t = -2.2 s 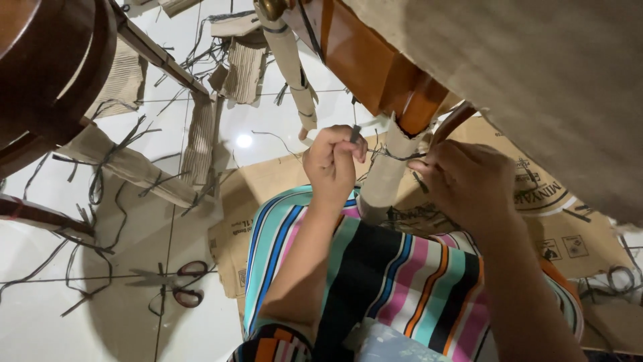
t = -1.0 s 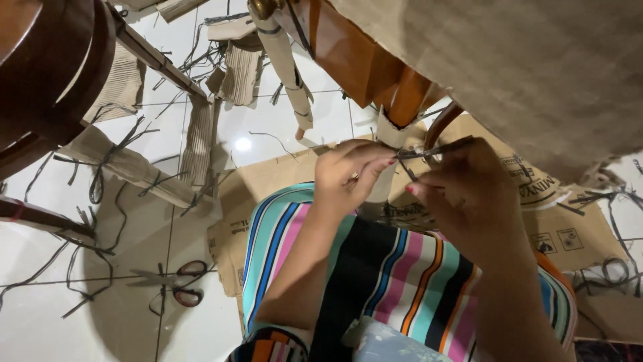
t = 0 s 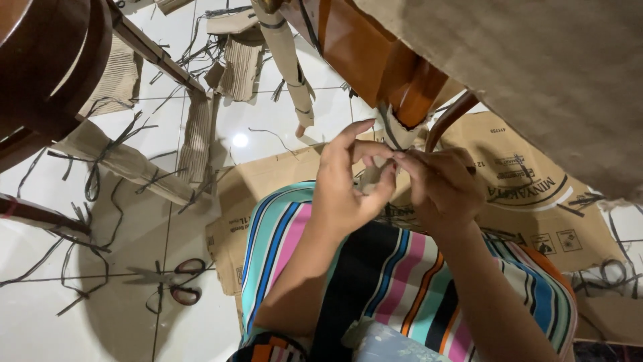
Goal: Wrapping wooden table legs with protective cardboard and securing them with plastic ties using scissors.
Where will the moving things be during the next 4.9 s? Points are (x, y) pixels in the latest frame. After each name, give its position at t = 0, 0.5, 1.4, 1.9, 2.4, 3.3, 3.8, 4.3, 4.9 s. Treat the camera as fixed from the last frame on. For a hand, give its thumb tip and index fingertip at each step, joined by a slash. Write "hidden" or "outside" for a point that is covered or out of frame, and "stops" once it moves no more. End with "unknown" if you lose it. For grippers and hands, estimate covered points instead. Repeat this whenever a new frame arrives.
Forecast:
left hand: (388, 162)/(372, 122) (382, 161)/(366, 143) (391, 161)/(355, 143) (391, 170)/(367, 126) (387, 168)/(353, 147) (377, 166)/(340, 161) (383, 241)/(370, 228) (410, 271)/(406, 254) (407, 266)/(407, 251)
right hand: (404, 159)/(396, 154) (401, 157)/(400, 154) (401, 161)/(399, 165) (403, 164)/(398, 166) (405, 161)/(399, 163) (437, 159)/(451, 152) (441, 181)/(460, 168) (416, 222)/(425, 216) (421, 220)/(429, 212)

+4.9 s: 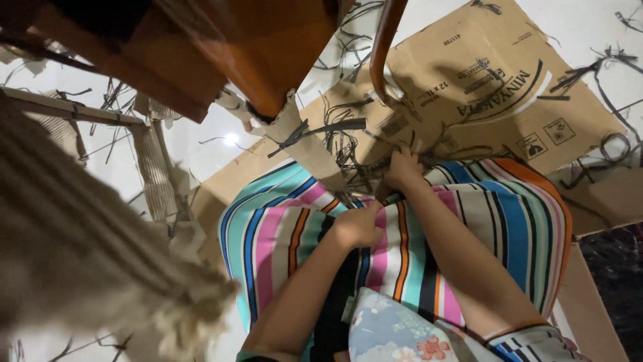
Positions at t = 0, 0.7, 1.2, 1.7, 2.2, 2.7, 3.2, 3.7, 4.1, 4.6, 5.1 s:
black plastic tie: hidden (371, 135) (348, 139) (325, 146) (312, 167) (282, 195) (266, 208) (272, 194) (284, 192) (281, 200) (281, 191)
left hand: (377, 231)/(377, 213) (375, 227)/(371, 212) (298, 187)/(305, 180) (268, 135)/(285, 120) (263, 176)/(264, 174) (272, 183)/(269, 178) (256, 184)/(279, 172) (271, 190)/(286, 195) (281, 188)/(284, 184) (274, 187)/(284, 182) (275, 189)/(280, 186)
right hand: (387, 172)/(395, 159) (387, 135)/(385, 120) (374, 142)/(368, 130) (338, 139)/(342, 135) (324, 156)/(321, 150) (304, 199)/(283, 206) (287, 222)/(264, 224) (288, 188)/(272, 187) (288, 174)/(275, 183) (292, 201)/(281, 202) (296, 196)/(282, 190)

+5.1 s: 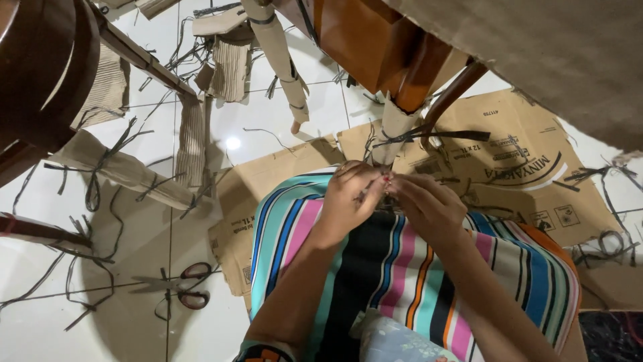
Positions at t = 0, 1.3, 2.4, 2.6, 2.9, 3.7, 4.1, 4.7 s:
black plastic tie: (386, 180) (383, 175) (381, 171) (380, 166) (377, 162) (376, 170) (392, 163) (377, 178)
left hand: (383, 176)/(386, 176) (381, 178)/(382, 182) (353, 163)/(361, 175) (347, 156)/(361, 167) (339, 157)/(348, 158) (382, 168)/(385, 170) (391, 168)/(383, 165) (382, 169)/(386, 171)
right hand: (396, 189)/(390, 179) (391, 180)/(389, 184) (398, 189)/(407, 190) (403, 173)/(411, 167) (396, 163)/(413, 160) (391, 159)/(408, 166) (406, 177)/(419, 191) (382, 177)/(380, 161)

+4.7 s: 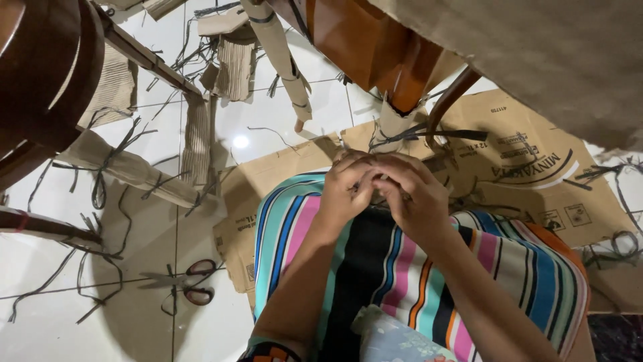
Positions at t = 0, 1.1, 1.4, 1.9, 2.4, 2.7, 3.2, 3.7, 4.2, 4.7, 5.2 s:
black plastic tie: (374, 176) (369, 154) (369, 155) (375, 156) (378, 157) (381, 158) (392, 125) stops
left hand: (379, 167)/(383, 169) (373, 166)/(334, 135) (373, 166)/(336, 142) (380, 170)/(359, 135) (363, 159)/(340, 160) (368, 160)/(347, 155) (383, 164)/(375, 138) (385, 167)/(387, 156) (376, 150)/(383, 133) (368, 142)/(373, 111) (378, 137)/(367, 113)
right hand: (378, 174)/(375, 159) (395, 157)/(383, 159) (395, 158)/(382, 158) (386, 166)/(385, 166) (405, 153)/(399, 156) (408, 152)/(415, 151) (374, 190)/(379, 174) (378, 174)/(377, 175) (363, 152)/(373, 158) (387, 154)/(391, 147) (390, 190)/(393, 188)

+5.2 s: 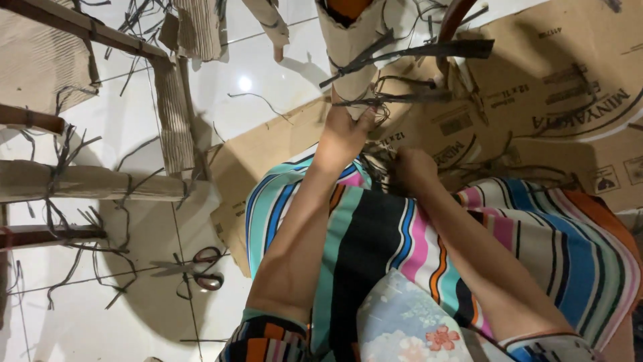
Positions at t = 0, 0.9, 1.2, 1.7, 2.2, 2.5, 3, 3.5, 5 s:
black plastic tie: hidden hidden hidden hidden hidden hidden (365, 154) (421, 134) (395, 127)
left hand: (367, 111)/(352, 82) (366, 123)/(348, 93) (365, 124)/(347, 112) (381, 148)/(348, 120) (414, 244)/(422, 220) (411, 251)/(408, 248) (411, 252)/(408, 248) (403, 173)/(401, 154) (337, 136)/(334, 140)
right hand: (396, 163)/(399, 160) (454, 113)/(449, 110) (442, 125)/(439, 127) (435, 166)/(438, 159) (491, 166)/(487, 154) (408, 174)/(407, 167) (378, 166)/(378, 163) (463, 137)/(462, 140) (459, 129)/(457, 126)

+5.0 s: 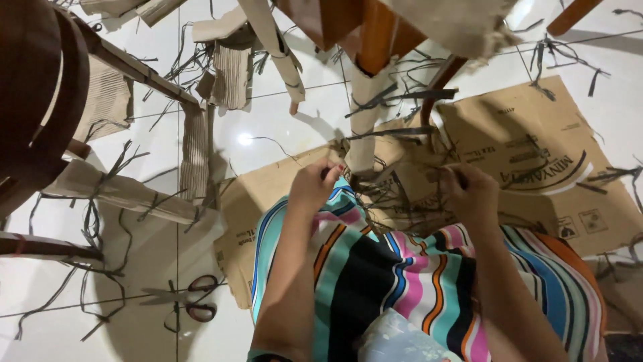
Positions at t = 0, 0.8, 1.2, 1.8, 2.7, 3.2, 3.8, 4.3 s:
black plastic tie: (392, 168) (392, 146) (379, 159) (377, 156) (376, 150) (364, 149) (359, 144) (366, 147)
left hand: (341, 171)/(338, 174) (375, 146)/(357, 139) (375, 152)/(358, 135) (371, 156)/(360, 138) (363, 153)/(361, 146) (361, 144)/(362, 140) stops
right hand: (445, 175)/(444, 173) (421, 137)/(413, 140) (378, 148)/(375, 144) (361, 153)/(378, 147) (370, 150)/(379, 142) (376, 154)/(379, 150) (379, 149)/(384, 151) (381, 146)/(382, 143)

